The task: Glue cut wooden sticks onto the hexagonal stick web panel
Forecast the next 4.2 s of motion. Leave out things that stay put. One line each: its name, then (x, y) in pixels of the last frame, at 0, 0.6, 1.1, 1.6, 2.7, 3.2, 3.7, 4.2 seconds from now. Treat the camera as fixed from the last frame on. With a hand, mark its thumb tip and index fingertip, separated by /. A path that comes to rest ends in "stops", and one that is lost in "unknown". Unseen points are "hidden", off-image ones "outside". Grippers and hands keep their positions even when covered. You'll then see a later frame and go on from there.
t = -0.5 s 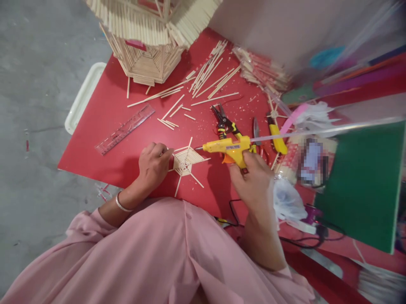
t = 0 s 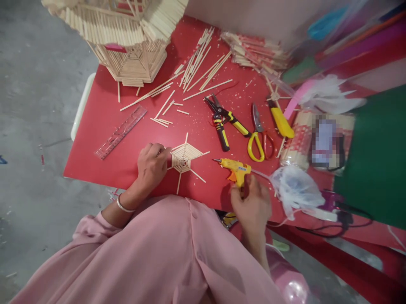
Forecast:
right hand: (237, 184)/(244, 176) (193, 168)/(188, 158) (193, 166)/(187, 158) (192, 166)/(187, 158) (193, 165)/(188, 157) (193, 166)/(187, 157) (190, 164)/(189, 152) (185, 160)/(183, 147)

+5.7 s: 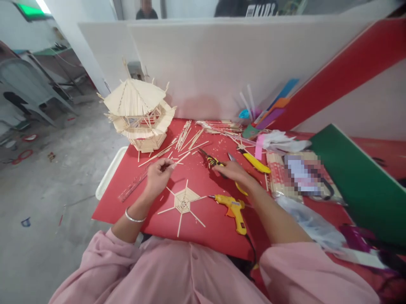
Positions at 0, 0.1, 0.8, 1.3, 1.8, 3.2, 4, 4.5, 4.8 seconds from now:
black and yellow snips: (214, 164) (223, 155) (203, 177) (204, 177) (206, 181) (202, 189) (214, 160) stops
scissors with yellow and red handles: (233, 160) (233, 160) (233, 160) (233, 160) (233, 160) (233, 160) (241, 174) (210, 177) (195, 174)
short cut wooden stick: (171, 165) (172, 163) (180, 160) (183, 163) (183, 165) (181, 159) (184, 165) (185, 164) (177, 164)
left hand: (176, 165)/(174, 167) (178, 162)/(174, 165) (189, 162)/(185, 163) (189, 165)/(189, 166) (194, 170)/(189, 175) (187, 162)/(184, 152) (189, 167)/(189, 164) (187, 165)/(187, 163) (180, 166)/(184, 165)
right hand: (213, 166)/(215, 169) (221, 161)/(212, 167) (204, 195)/(202, 173) (205, 193)/(202, 176) (207, 194)/(205, 178) (215, 207)/(197, 202) (247, 185)/(249, 175) (203, 184)/(210, 168) (191, 181)/(196, 166)

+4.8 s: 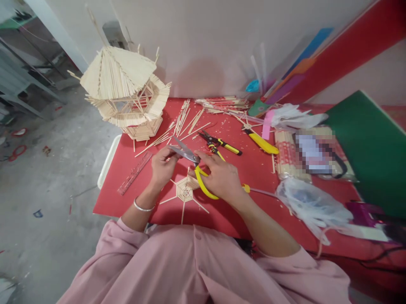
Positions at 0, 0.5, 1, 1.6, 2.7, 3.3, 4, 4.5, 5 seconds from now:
yellow hot glue gun: (245, 189) (245, 189) (245, 189) (245, 189) (245, 189) (245, 189) (236, 193) (222, 181) (183, 158)
scissors with yellow and red handles: (196, 162) (188, 161) (190, 159) (196, 156) (188, 163) (244, 152) (248, 159) stops
short cut wooden stick: (174, 152) (166, 150) (167, 146) (167, 146) (164, 148) (170, 152) (180, 167) (181, 170) (186, 172)
left hand: (178, 154)/(182, 153) (169, 155)/(175, 154) (172, 151)/(174, 151) (167, 145)/(163, 149) (166, 146)/(162, 150) (173, 150)/(170, 151) (184, 169)/(180, 165) (183, 172)/(177, 169) (188, 176)/(186, 174)
right hand: (191, 169)/(196, 152) (184, 167)/(188, 153) (185, 165)/(189, 155) (187, 163)/(193, 151) (184, 168)/(191, 156) (240, 156)/(249, 150) (234, 201)/(243, 202) (221, 190)/(226, 196) (191, 171)/(198, 171)

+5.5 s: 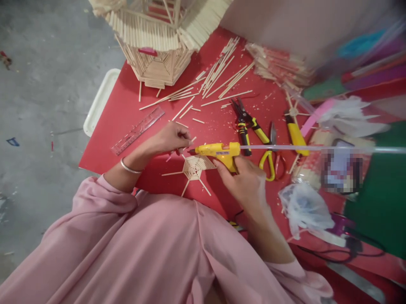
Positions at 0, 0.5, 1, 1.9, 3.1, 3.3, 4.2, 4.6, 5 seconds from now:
yellow hot glue gun: (223, 152) (211, 149) (208, 147) (210, 148) (231, 146) (231, 147) (252, 186) (254, 182) (255, 181)
short cut wooden stick: (192, 141) (190, 141) (190, 142) (190, 142) (190, 143) (190, 143) (197, 150) (195, 151) (193, 152)
right hand: (216, 161)/(228, 169) (207, 158)/(224, 158) (214, 157)/(221, 155) (215, 157)/(221, 155) (233, 157)/(239, 156) (233, 156)/(238, 156) (243, 191)/(244, 203) (258, 188)/(255, 190) (200, 176)/(196, 175)

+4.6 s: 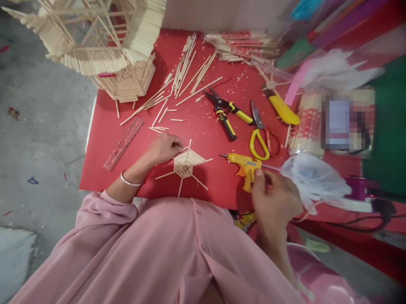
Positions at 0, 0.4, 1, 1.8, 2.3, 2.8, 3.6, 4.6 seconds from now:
right hand: (252, 170)/(252, 172) (193, 173)/(191, 172) stops

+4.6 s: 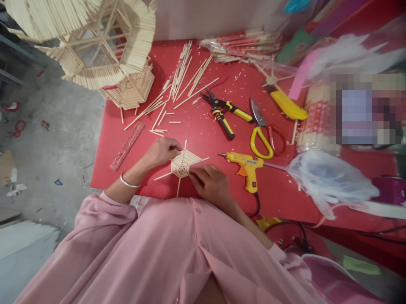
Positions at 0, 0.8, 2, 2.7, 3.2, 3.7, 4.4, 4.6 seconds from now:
left hand: (177, 152)/(180, 153) (178, 151)/(183, 153) (177, 150)/(181, 153) (178, 150)/(181, 153) (176, 148)/(183, 152) (177, 150)/(183, 155) (163, 147)/(164, 153) (166, 170)/(163, 170)
right hand: (191, 174)/(191, 172) (191, 174)/(191, 170) (190, 174)/(191, 169) (190, 174)/(190, 169) (192, 174)/(192, 168) (193, 174)/(193, 169) (198, 178)/(199, 180) (196, 185)/(197, 183)

